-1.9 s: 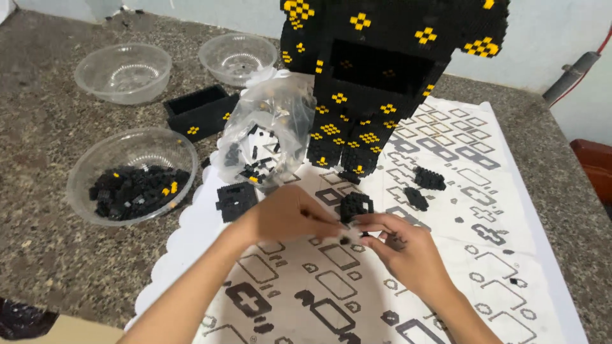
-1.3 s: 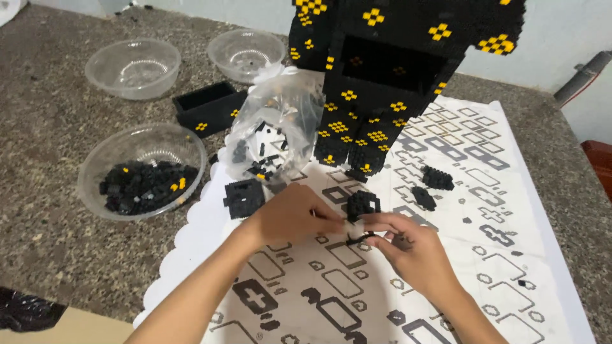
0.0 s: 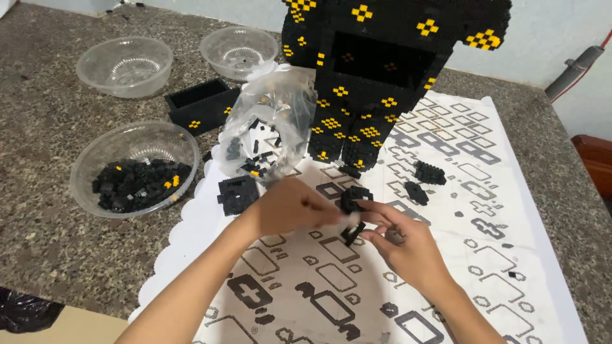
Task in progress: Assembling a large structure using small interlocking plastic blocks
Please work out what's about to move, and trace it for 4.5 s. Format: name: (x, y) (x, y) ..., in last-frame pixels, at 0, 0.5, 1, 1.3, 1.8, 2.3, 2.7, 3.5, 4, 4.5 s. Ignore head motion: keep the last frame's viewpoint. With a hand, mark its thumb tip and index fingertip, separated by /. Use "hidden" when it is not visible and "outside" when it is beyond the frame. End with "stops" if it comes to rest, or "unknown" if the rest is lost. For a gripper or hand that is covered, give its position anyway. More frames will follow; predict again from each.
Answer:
small translucent white hammer: (342, 220) (334, 192) (324, 182) (301, 188) stops
black rectangular block frame: (352, 233) (351, 230) (350, 229) (338, 232) (327, 228) stops
small black block cluster: hidden hidden hidden hidden hidden hidden (272, 140) (356, 222) (358, 216) (354, 215)
left hand: (348, 216)/(341, 228) (328, 189)/(334, 188) (311, 188)/(325, 177) (306, 178)/(317, 181) (256, 156)/(268, 150) (255, 160)/(275, 149) (270, 147)/(274, 137) (349, 224)/(373, 217) (344, 208)/(362, 209) (347, 222)/(351, 217)
right hand: (361, 233)/(359, 205) (361, 233)/(358, 206) (349, 245)/(350, 210) (344, 252)/(340, 231) (340, 260)/(330, 231) (344, 252)/(338, 230) (352, 239)/(343, 226) (365, 231)/(365, 217) (366, 226)/(359, 221) (363, 224)/(353, 211)

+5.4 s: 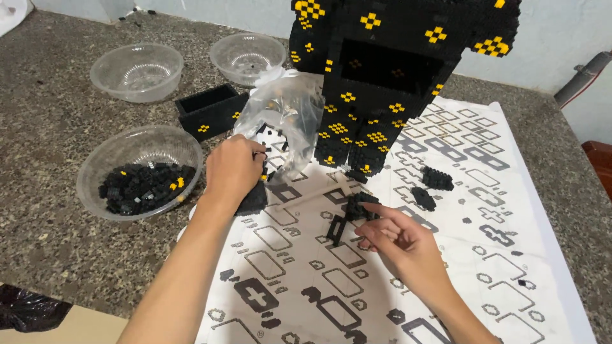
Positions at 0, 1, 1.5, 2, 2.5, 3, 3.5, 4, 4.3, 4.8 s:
small black block cluster: (360, 226) (365, 221) (368, 219) (369, 218) (371, 217) (370, 218) (370, 218) (368, 219) stops
left hand: (257, 157)/(262, 153) (362, 221)/(364, 225) (361, 215)/(367, 215) (359, 209)/(373, 212) (361, 211)/(372, 209) (363, 213)/(374, 210) (363, 215)/(372, 211) (364, 216)/(371, 211) (363, 217)/(370, 214) (362, 218)/(369, 216)
right hand: (367, 231)/(361, 207) (367, 235)/(362, 209) (376, 224)/(366, 223) (377, 229)/(369, 218) (378, 229)/(373, 219) (377, 226)/(372, 216) (376, 227)/(372, 216) (375, 229)/(371, 219) stops

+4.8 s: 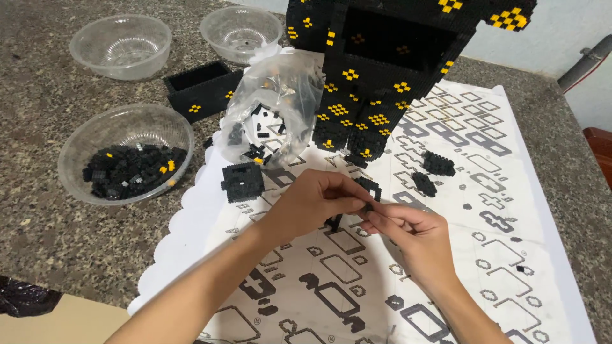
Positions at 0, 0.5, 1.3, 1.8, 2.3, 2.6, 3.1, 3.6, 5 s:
small translucent white hammer: hidden hidden hidden hidden hidden hidden (314, 177) (349, 204) (352, 217)
small black block cluster: (367, 208) (369, 208) (371, 210) (371, 209) (368, 211) (369, 209) (353, 220) (353, 224) (355, 226)
left hand: (362, 203)/(371, 201) (364, 204)/(371, 201) (365, 204)/(377, 201) (365, 203)/(375, 203) (364, 204)/(372, 203) (365, 200)/(373, 198) (302, 165)/(304, 172) (339, 200)/(341, 213) (338, 211)/(350, 212)
right hand: (375, 219)/(371, 208) (375, 221)/(371, 211) (381, 221)/(378, 203) (378, 222)/(376, 206) (375, 224)/(372, 211) (378, 219)/(376, 203) (358, 226)/(352, 222) (360, 234)/(358, 219) (359, 234)/(354, 204)

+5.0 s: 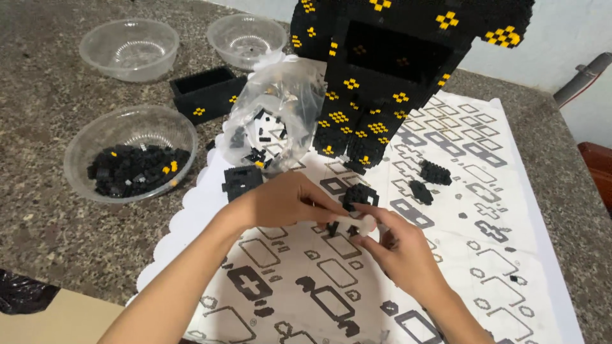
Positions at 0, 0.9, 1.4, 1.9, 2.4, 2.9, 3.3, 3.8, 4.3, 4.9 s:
small translucent white hammer: (350, 222) (347, 223) (325, 177) (312, 186) (312, 186) (312, 186) (312, 186) hidden hidden hidden
small black block cluster: (353, 231) (350, 234) (354, 226) (367, 218) (371, 210) stops
left hand: (336, 216)/(348, 217) (332, 220)/(344, 221) (307, 183)/(324, 178) (251, 136)/(255, 125) (257, 147)/(266, 146) (261, 153)/(272, 155) (278, 134)/(287, 128) (358, 194)/(363, 192) (361, 204)/(365, 202) (364, 208)/(370, 203)
right hand: (356, 240)/(352, 209) (355, 243)/(354, 210) (358, 235)/(352, 218) (363, 226)/(357, 211) (370, 218)/(368, 206) (371, 217)/(371, 210) (378, 217)/(374, 207) (375, 221)/(374, 201) (372, 224)/(374, 201) (372, 226)/(378, 202)

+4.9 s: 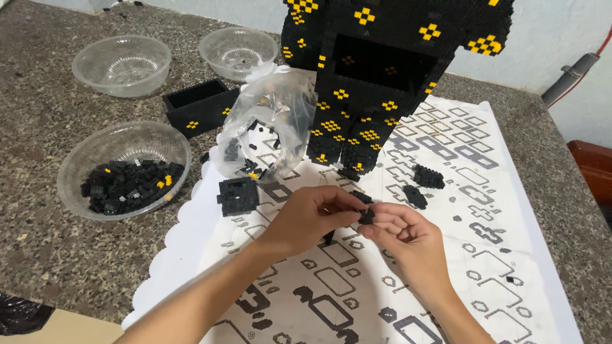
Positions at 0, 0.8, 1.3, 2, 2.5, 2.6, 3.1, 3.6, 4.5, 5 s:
small translucent white hammer: hidden hidden hidden hidden (325, 185) (326, 187) (343, 229) (350, 235) (347, 227) (346, 225)
small black block cluster: (366, 217) (366, 218) (368, 220) (362, 227) (349, 237) (348, 237) stops
left hand: (357, 216)/(363, 210) (357, 214)/(362, 212) (359, 221)/(361, 218) (350, 208)/(354, 207) (321, 198)/(323, 182) (317, 192)/(324, 186) (334, 231)/(342, 231) (340, 236)/(348, 233) (346, 223)/(345, 230) (338, 224)/(347, 219)
right hand: (367, 232)/(371, 208) (364, 233)/(368, 211) (363, 235)/(368, 214) (359, 238)/(356, 218) (351, 244)/(349, 233) (352, 245)/(347, 230) (358, 245)/(356, 210) (361, 243)/(356, 212) (357, 245)/(370, 240) (358, 244)/(372, 241)

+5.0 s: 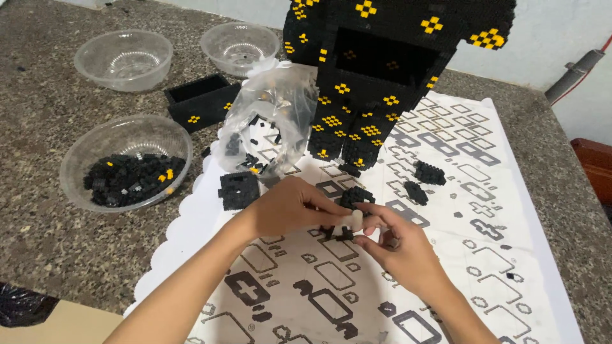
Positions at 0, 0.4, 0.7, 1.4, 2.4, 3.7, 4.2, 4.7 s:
small translucent white hammer: (346, 221) (345, 223) (350, 223) (317, 167) (306, 191) stops
small black block cluster: (344, 234) (345, 235) (345, 235) (344, 234) (364, 220) (364, 217) (363, 216) (365, 210)
left hand: (339, 219)/(347, 214) (344, 225)/(350, 219) (344, 222)/(350, 221) (298, 177)/(319, 161) (259, 143)/(262, 132) (256, 154)/(270, 148) (268, 146)/(278, 138) (279, 136)/(289, 131)
right hand: (359, 239)/(372, 237) (357, 240)/(373, 238) (356, 240)/(356, 221) (348, 244)/(347, 215) (365, 229)/(368, 200) (369, 228)/(371, 199) stops

